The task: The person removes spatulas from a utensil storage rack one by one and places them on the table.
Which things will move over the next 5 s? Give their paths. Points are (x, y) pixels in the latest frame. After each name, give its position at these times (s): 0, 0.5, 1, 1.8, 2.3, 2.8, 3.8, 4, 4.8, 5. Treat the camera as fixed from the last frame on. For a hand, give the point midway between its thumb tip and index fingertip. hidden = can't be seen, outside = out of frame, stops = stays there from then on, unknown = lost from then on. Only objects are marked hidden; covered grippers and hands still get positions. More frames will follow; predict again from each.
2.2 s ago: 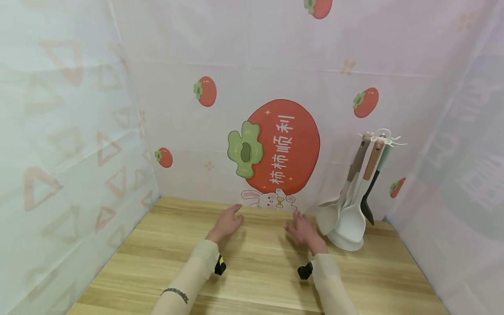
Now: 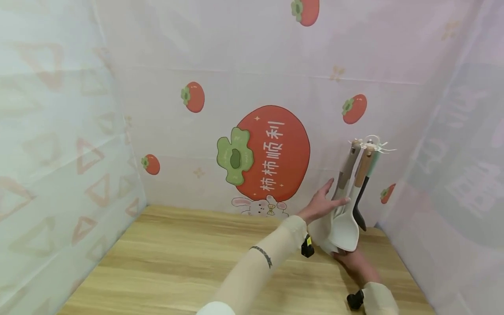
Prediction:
white utensil rack: (352, 198) (351, 198) (351, 198) (341, 197) (332, 196) (324, 196) (306, 196) (301, 196) (288, 196) (288, 196)
white spatula with wooden handle: (354, 196) (354, 197) (352, 197) (343, 196) (333, 194) (325, 194) (308, 194) (304, 194) (290, 194) (289, 194)
spatula with gray handle: (339, 192) (340, 192) (339, 192) (331, 191) (322, 190) (313, 191) (295, 191) (291, 192) (278, 191) (277, 191)
right hand: (330, 249) (332, 251) (331, 252) (323, 250) (316, 249) (310, 250) (293, 247) (290, 247) (278, 246) (278, 245)

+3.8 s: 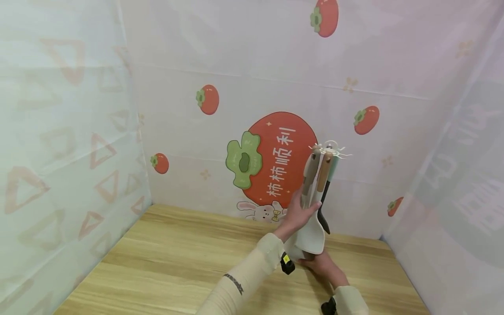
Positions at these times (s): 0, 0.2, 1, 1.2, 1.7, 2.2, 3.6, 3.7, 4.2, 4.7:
white utensil rack: (314, 203) (309, 203) (297, 202) (296, 202) (295, 202) (294, 202) (281, 201) stops
white spatula with wooden handle: (317, 201) (313, 201) (299, 200) (298, 200) (298, 200) (297, 200) (282, 198) stops
spatula with gray handle: (304, 198) (300, 198) (287, 197) (286, 197) (286, 197) (285, 197) (270, 195) (270, 195) (270, 195) (267, 198)
left hand: (309, 192) (305, 191) (291, 191) (289, 191) (289, 191) (288, 191) (275, 187) (275, 187) (275, 188) (270, 180)
right hand: (298, 254) (295, 254) (283, 252) (282, 251) (282, 251) (280, 251) (268, 248) stops

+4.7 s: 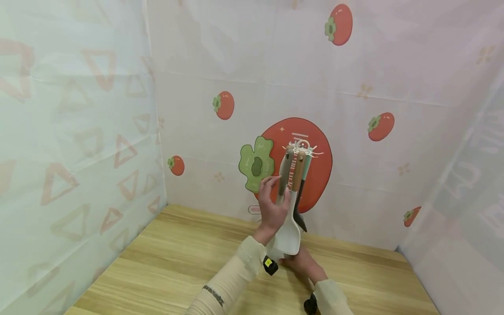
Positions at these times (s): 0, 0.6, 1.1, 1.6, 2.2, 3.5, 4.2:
white spatula with wooden handle: (292, 204) (292, 204) (291, 204) (287, 205) (283, 205) (280, 203) (277, 203)
left hand: (282, 183) (299, 176) (297, 176) (292, 175) (288, 170) (283, 169) (279, 169)

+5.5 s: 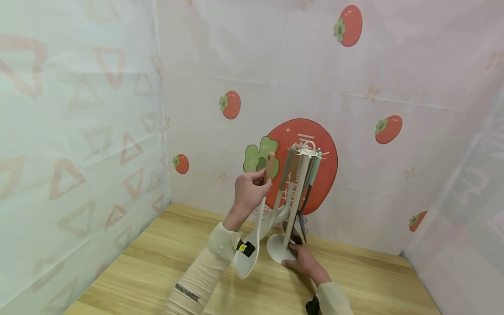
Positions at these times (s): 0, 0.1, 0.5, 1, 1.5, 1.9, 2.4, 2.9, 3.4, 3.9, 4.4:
white spatula with wooden handle: (261, 214) (259, 216) (252, 222) (246, 229) (241, 233) (240, 235) (239, 236) (239, 236) (239, 236) (239, 240) (236, 245)
left hand: (266, 174) (264, 176) (257, 182) (252, 188) (248, 193) (247, 194) (247, 198) (248, 201) (248, 199) (249, 204) (246, 211)

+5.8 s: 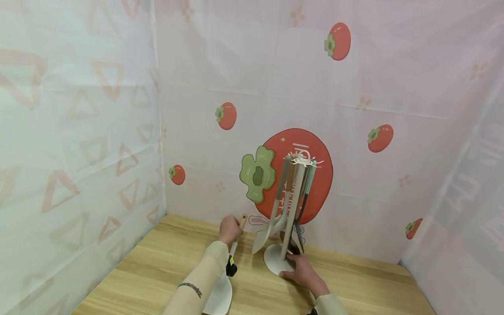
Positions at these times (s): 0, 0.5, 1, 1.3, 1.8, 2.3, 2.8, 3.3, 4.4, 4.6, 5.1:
left hand: (237, 232) (235, 234) (235, 233) (235, 232) (234, 236) (235, 238) (233, 242) (236, 232) (267, 194) (270, 190) (277, 186)

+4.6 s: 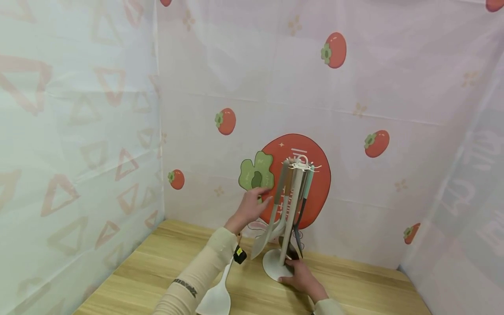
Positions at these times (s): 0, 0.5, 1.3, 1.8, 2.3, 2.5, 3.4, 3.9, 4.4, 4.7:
spatula with gray handle: (274, 212) (274, 212) (274, 212) (274, 212) (273, 211) (273, 211) (269, 208) (264, 207) (253, 211) (251, 211)
left hand: (269, 194) (276, 190) (278, 186) (278, 186) (278, 186) (277, 185) (272, 181) (266, 180) (255, 181) (252, 182)

